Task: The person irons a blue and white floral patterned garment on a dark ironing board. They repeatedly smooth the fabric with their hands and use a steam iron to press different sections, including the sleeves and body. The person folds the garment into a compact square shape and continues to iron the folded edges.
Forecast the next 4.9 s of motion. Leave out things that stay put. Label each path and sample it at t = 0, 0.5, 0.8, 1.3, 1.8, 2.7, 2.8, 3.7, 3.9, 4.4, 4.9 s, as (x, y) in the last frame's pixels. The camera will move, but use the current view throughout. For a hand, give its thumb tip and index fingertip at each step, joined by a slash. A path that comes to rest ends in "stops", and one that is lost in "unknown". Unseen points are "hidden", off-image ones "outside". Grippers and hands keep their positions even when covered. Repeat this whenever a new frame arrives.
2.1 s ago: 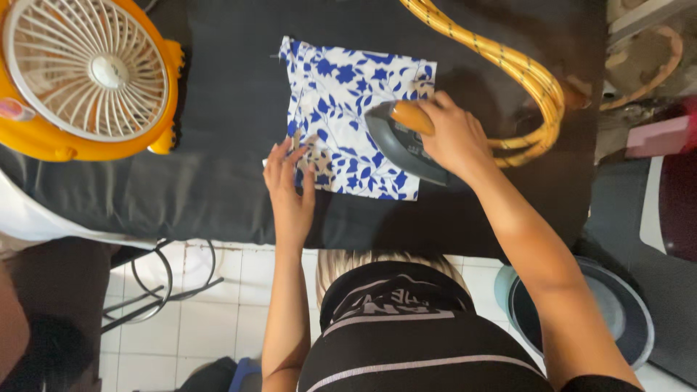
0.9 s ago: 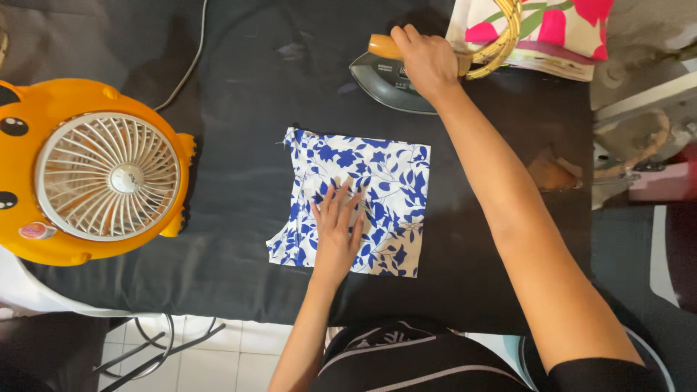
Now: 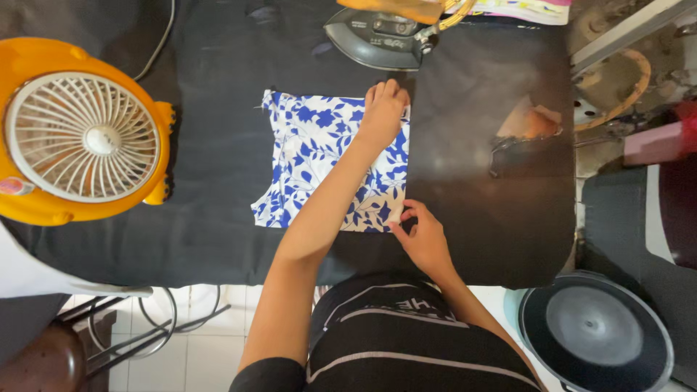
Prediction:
blue and white floral garment: (335, 163) (389, 165) (333, 135) (338, 119) (386, 157) stops
steam iron with wooden handle: (379, 33) (379, 33) (379, 33) (379, 33) (379, 33) (379, 33) (357, 24) (426, 86) (408, 156) (399, 160) (354, 128)
left hand: (400, 115)/(407, 100) (325, 128)/(324, 120) (218, 93)/(215, 88) (336, 232)/(334, 222) (406, 244)/(407, 232) (321, 166)/(301, 144) (309, 156)/(296, 143) (311, 160)/(302, 153) (309, 159)/(300, 157) stops
right hand: (394, 225)/(406, 205) (494, 157)/(503, 150) (419, 64)/(417, 56) (430, 84)/(430, 70) (485, 149)/(479, 140) (383, 48)/(389, 4) (380, 23)/outside (447, 73)/(479, 80) (415, 156)/(432, 144) (421, 166)/(400, 136) (368, 121)/(356, 89)

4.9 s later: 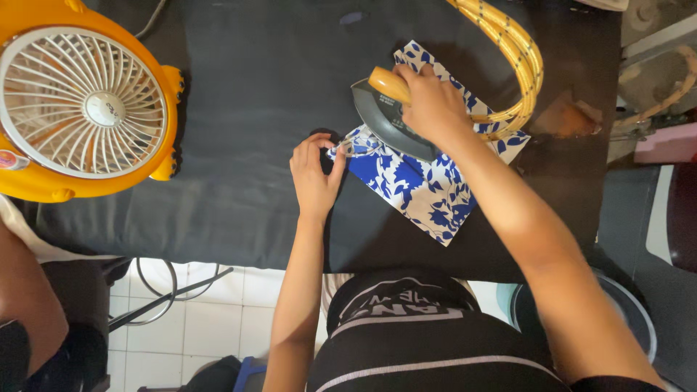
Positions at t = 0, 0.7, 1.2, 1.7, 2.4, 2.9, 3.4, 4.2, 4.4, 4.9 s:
blue and white floral garment: (427, 147) (427, 147) (427, 147) (427, 147) (427, 147) (427, 147) (427, 147) (427, 147) (412, 152) (414, 161)
steam iron with wooden handle: (399, 115) (453, 192) (376, 168) (472, 217) (433, 46) outside outside (355, 11) stops
left hand: (342, 150)/(331, 148) (307, 154)/(297, 142) (293, 173)/(285, 155) (346, 183)/(333, 162) (379, 162)/(375, 143) (375, 154)/(372, 138) (376, 149)/(367, 127) (419, 238)/(416, 220) (433, 243)/(424, 227) (444, 243)/(434, 229)
right hand: (406, 108)/(397, 71) (468, 198)/(460, 162) (392, 164)/(375, 132) (484, 212)/(478, 183) (445, 32)/outside outside outside (509, 146)/(517, 125) (498, 142)/(503, 133) (499, 138)/(500, 133)

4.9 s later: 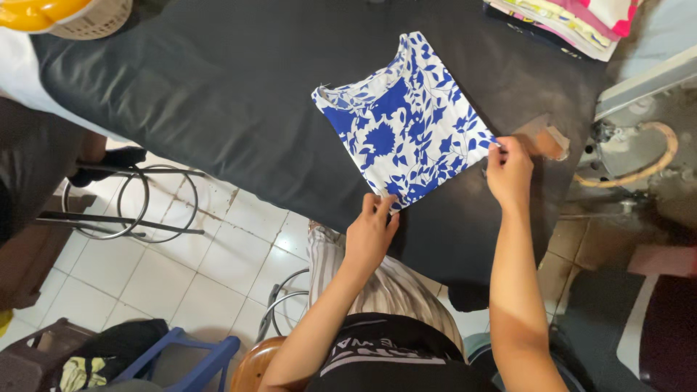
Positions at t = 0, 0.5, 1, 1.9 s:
blue and white floral garment: (403, 123) (459, 155) (597, 10) outside
left hand: (397, 215)/(393, 197) (367, 158)/(374, 147) outside outside
right hand: (493, 146)/(496, 143) (584, 164)/(572, 160) outside (668, 66)/outside

